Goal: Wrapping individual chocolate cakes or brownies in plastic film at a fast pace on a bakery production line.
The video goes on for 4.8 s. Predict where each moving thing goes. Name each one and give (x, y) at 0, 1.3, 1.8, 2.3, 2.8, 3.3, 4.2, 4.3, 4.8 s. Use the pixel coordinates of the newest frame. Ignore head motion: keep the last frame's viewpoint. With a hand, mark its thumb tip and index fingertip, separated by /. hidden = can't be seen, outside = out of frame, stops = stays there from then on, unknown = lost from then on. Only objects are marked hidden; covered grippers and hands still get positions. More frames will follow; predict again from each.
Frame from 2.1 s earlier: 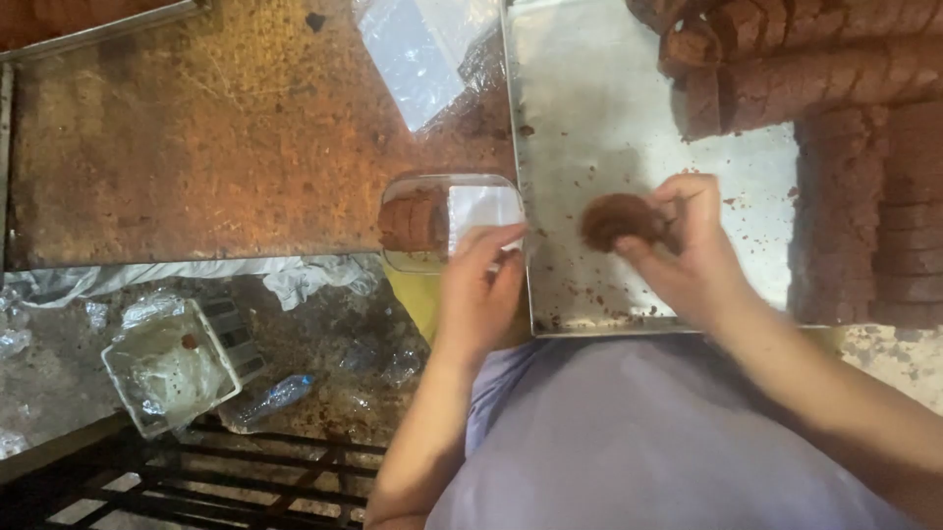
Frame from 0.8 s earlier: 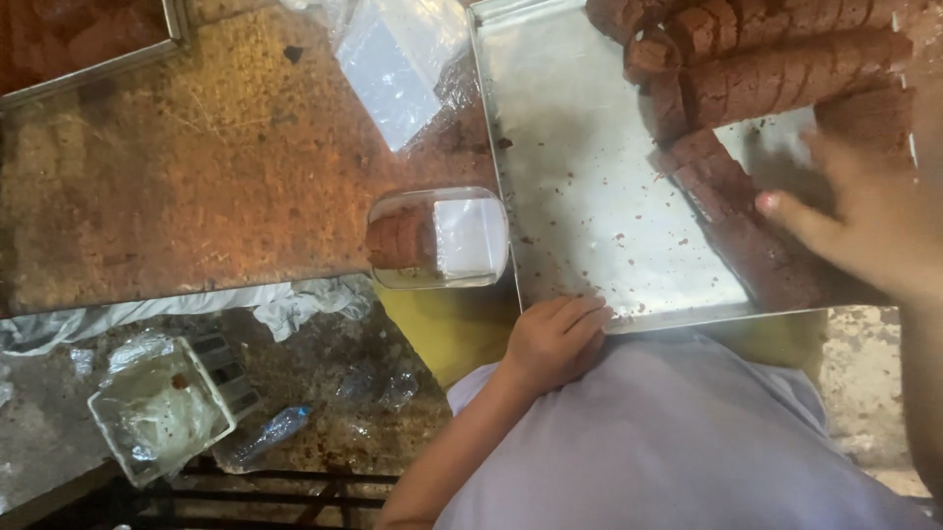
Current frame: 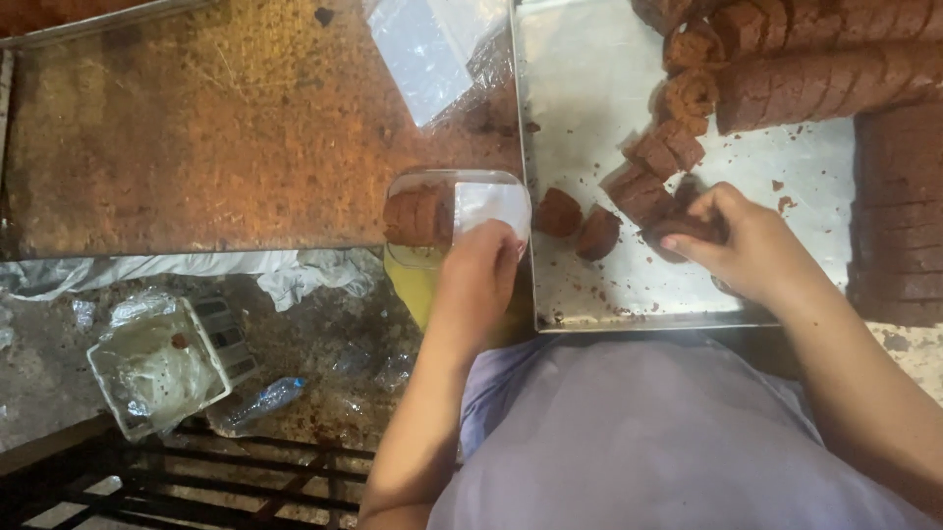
chocolate roll cake slice: (557, 212) (557, 212) (557, 212) (557, 212) (530, 219) hidden hidden hidden hidden
chocolate roll cake slice: (597, 233) (590, 237) (556, 235) hidden hidden hidden hidden hidden hidden
chocolate roll cake slice: (681, 236) (704, 213) (704, 213) (704, 213) (704, 213) (704, 213) (613, 239) (618, 243) (638, 264)
clear plastic wrapper: hidden hidden hidden (486, 215) (514, 218) (694, 127) hidden hidden hidden
clear plastic wrapper: hidden hidden hidden hidden hidden (486, 215) (571, 239) (537, 269) (567, 274)
left hand: (514, 245)/(509, 258) (523, 240)/(510, 246) (530, 245)/(541, 191) (519, 243)/(518, 229) (531, 239)/(542, 199) (549, 250)/(562, 233) (576, 269)/(596, 234) (615, 289)/(641, 260) (663, 295)/(699, 289)
right hand: (668, 244)/(691, 228) (625, 250)/(582, 221) (566, 264)/(551, 236) (597, 190)/(595, 122) (547, 236)/(548, 198) (724, 189)/(719, 111) (582, 279)/(573, 223) (594, 278)/(575, 235) (624, 246)/(600, 220)

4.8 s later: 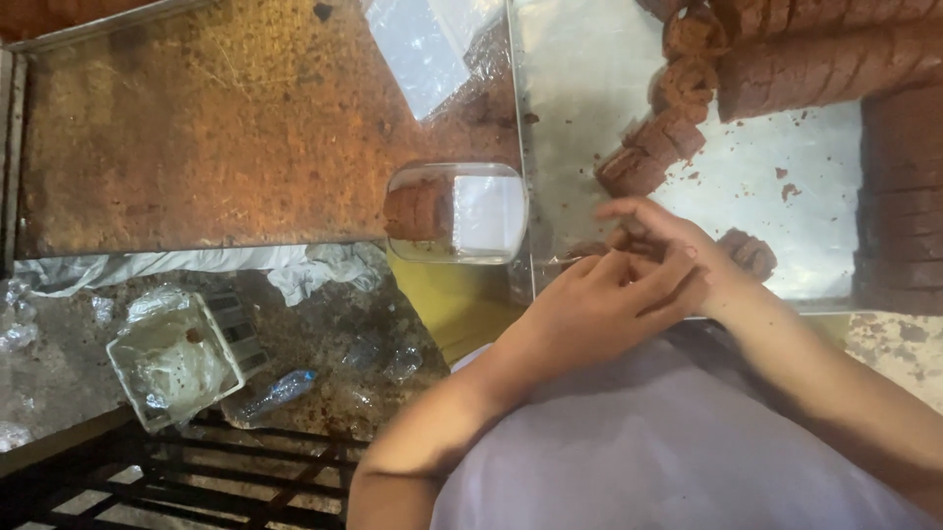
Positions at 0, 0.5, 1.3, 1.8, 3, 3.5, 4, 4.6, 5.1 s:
chocolate roll cake slice: (634, 253) (637, 287) hidden hidden hidden hidden hidden hidden hidden
chocolate roll cake slice: (747, 255) (747, 255) (691, 219) (632, 239) hidden hidden hidden hidden hidden
chocolate roll cake slice: (681, 134) (681, 134) (681, 134) (681, 134) (619, 223) (624, 237) (655, 239) hidden hidden
chocolate roll cake slice: (659, 149) (659, 149) (659, 149) (659, 149) (659, 149) (659, 149) (659, 149) (661, 151) (622, 212)
clear plastic wrapper: (567, 265) (633, 287) hidden hidden hidden hidden hidden hidden hidden
clear plastic wrapper: hidden (488, 206) (513, 186) (613, 207) hidden hidden hidden hidden hidden
clear plastic wrapper: hidden hidden hidden (491, 199) (566, 174) (560, 211) (656, 246) hidden hidden
clear plastic wrapper: hidden hidden hidden hidden hidden hidden (490, 204) (491, 204) (599, 171)
left hand: (659, 285)/(696, 277) (613, 248)/(653, 222) (553, 248)/(572, 211) (607, 242)/(628, 204) (592, 242)/(607, 195) (614, 283)/(639, 234) (623, 303)/(631, 284) (509, 231)/(503, 222) (588, 228)/(608, 187)
right hand: (625, 237)/(601, 211) (619, 313)/(609, 305) (689, 241)/(705, 196) (632, 268)/(619, 219) (610, 256)/(604, 206) (630, 271)/(640, 248) (685, 244)/(653, 224) (652, 183)/(638, 129) (601, 249)/(603, 187)

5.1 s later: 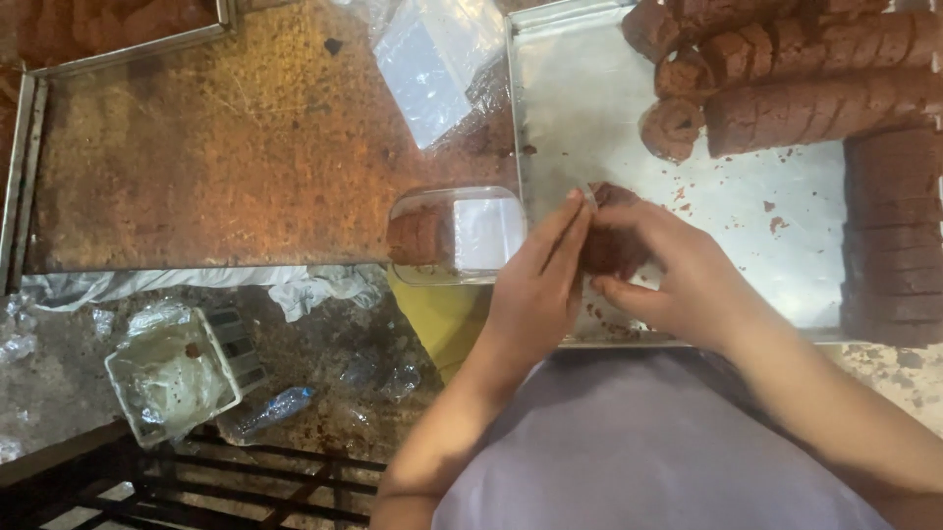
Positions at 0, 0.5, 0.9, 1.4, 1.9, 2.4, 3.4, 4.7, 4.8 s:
chocolate roll cake slice: (617, 199) (617, 199) (650, 186) (620, 248) hidden hidden hidden hidden hidden
chocolate roll cake slice: (599, 213) (599, 213) (599, 213) (599, 213) (616, 155) (540, 248) hidden hidden hidden
chocolate roll cake slice: (670, 128) (670, 128) (670, 128) (670, 128) (670, 128) (670, 128) (617, 126) hidden hidden
left hand: (578, 259)/(597, 221) (509, 256)/(513, 263) (513, 249)/(508, 236) (588, 271)/(603, 229) (521, 261)/(513, 262) (535, 266)/(545, 222) (516, 259)/(520, 243) (592, 325)/(608, 307) (599, 323)/(609, 312)
right hand: (592, 277)/(594, 219) (638, 228)/(605, 161) (692, 198)/(674, 166) (595, 277)/(593, 224) (620, 178)/(626, 135) (566, 268)/(585, 230) (642, 132)/(652, 93) unknown

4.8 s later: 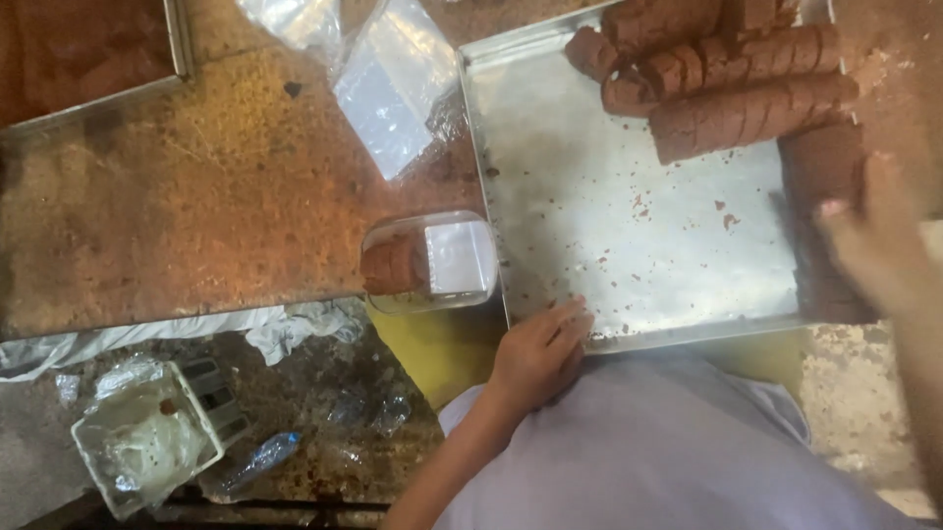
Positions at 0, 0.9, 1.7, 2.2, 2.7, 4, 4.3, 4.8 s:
chocolate roll cake slice: hidden (606, 184) (606, 184) (606, 184) (606, 184) (596, 222) (586, 237) (588, 226)
chocolate roll cake slice: hidden (576, 270) (576, 270) (576, 270) (567, 289) (559, 278) stops
chocolate roll cake slice: hidden (817, 152) (705, 198) (718, 236) (689, 265) stops
chocolate roll cake slice: hidden (810, 134) (678, 200) stops
left hand: (578, 331)/(585, 320) (517, 314)/(531, 288) (478, 276)/(475, 282) (479, 276)/(474, 284) (473, 274)/(476, 271) (475, 288)/(473, 284) (469, 291)/(471, 288) (476, 291)/(478, 289)
right hand: (842, 195)/(876, 150) (803, 183)/(862, 87) (742, 206)/(758, 206) (760, 228)/(743, 214) (578, 317)/(581, 280) (628, 236)/(608, 204) (625, 245)/(606, 231) (627, 250)/(628, 249)

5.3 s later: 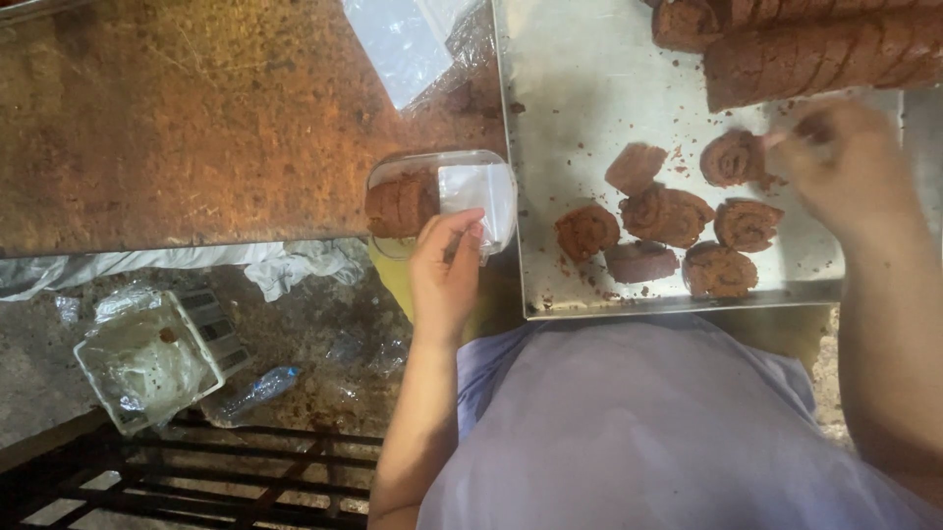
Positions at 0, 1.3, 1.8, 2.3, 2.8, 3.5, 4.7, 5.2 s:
chocolate roll cake slice: (637, 166) (637, 166) (610, 117) (553, 184) (532, 233) hidden hidden hidden
chocolate roll cake slice: (641, 262) (641, 262) (641, 262) (641, 262) (641, 262) (641, 262) (638, 212) hidden
clear plastic wrapper: hidden hidden (473, 191) (483, 199) (516, 212) hidden hidden hidden
clear plastic wrapper: hidden hidden hidden hidden hidden (476, 198) (599, 199) hidden
left hand: (473, 229)/(482, 215) (494, 218)/(497, 202) (491, 222)/(500, 223) (497, 213)/(506, 213) (523, 240)/(540, 203) (507, 219)/(498, 203) (610, 273)/(643, 235) (488, 232)/(498, 210)
right hand: (768, 135)/(778, 141) (736, 92)/(758, 1) (621, 151)/(630, 92) (572, 207)/(615, 172) (547, 255)/(574, 259) (810, 147)/(789, 118) (636, 216)/(602, 177) (631, 249)/(630, 191)

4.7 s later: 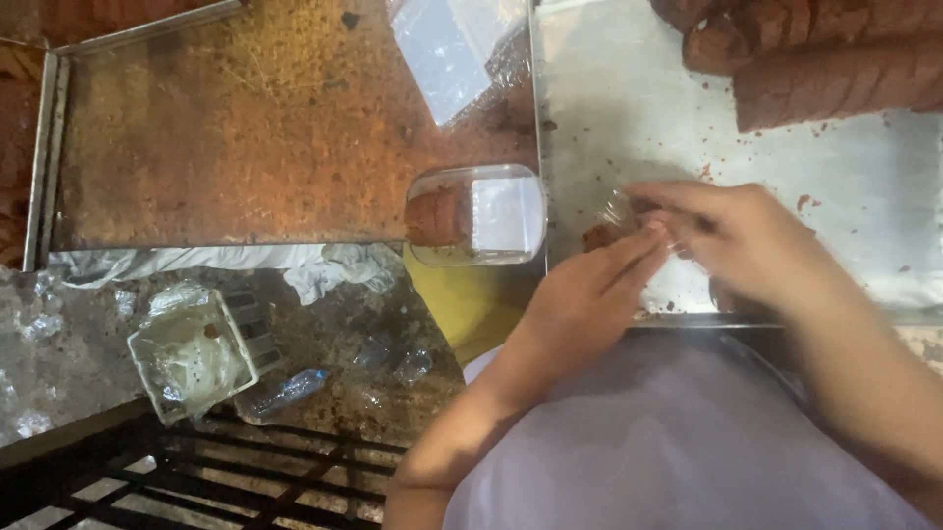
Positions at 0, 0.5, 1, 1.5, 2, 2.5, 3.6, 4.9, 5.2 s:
chocolate roll cake slice: hidden (672, 233) (601, 244) hidden hidden hidden hidden hidden hidden
chocolate roll cake slice: (704, 231) (704, 231) (704, 231) (704, 231) (704, 231) hidden (665, 202) hidden hidden
chocolate roll cake slice: (770, 240) (770, 240) (770, 240) (770, 240) (774, 219) (629, 245) hidden hidden hidden
left hand: (632, 281)/(665, 243) (516, 238)/(527, 218) (592, 260)/(603, 201) (580, 251)/(598, 235) (523, 234)/(526, 227) (603, 247)/(616, 196) (569, 216)/(557, 221) (519, 231)/(528, 223) (532, 236)/(531, 239)
right hand: (660, 227)/(628, 190) (655, 261)/(656, 206) (622, 276)/(621, 256) (783, 182)/(827, 93) (786, 226)/(822, 211) (619, 273)/(605, 211) (675, 215)/(674, 181) outside (725, 303)/(759, 296)

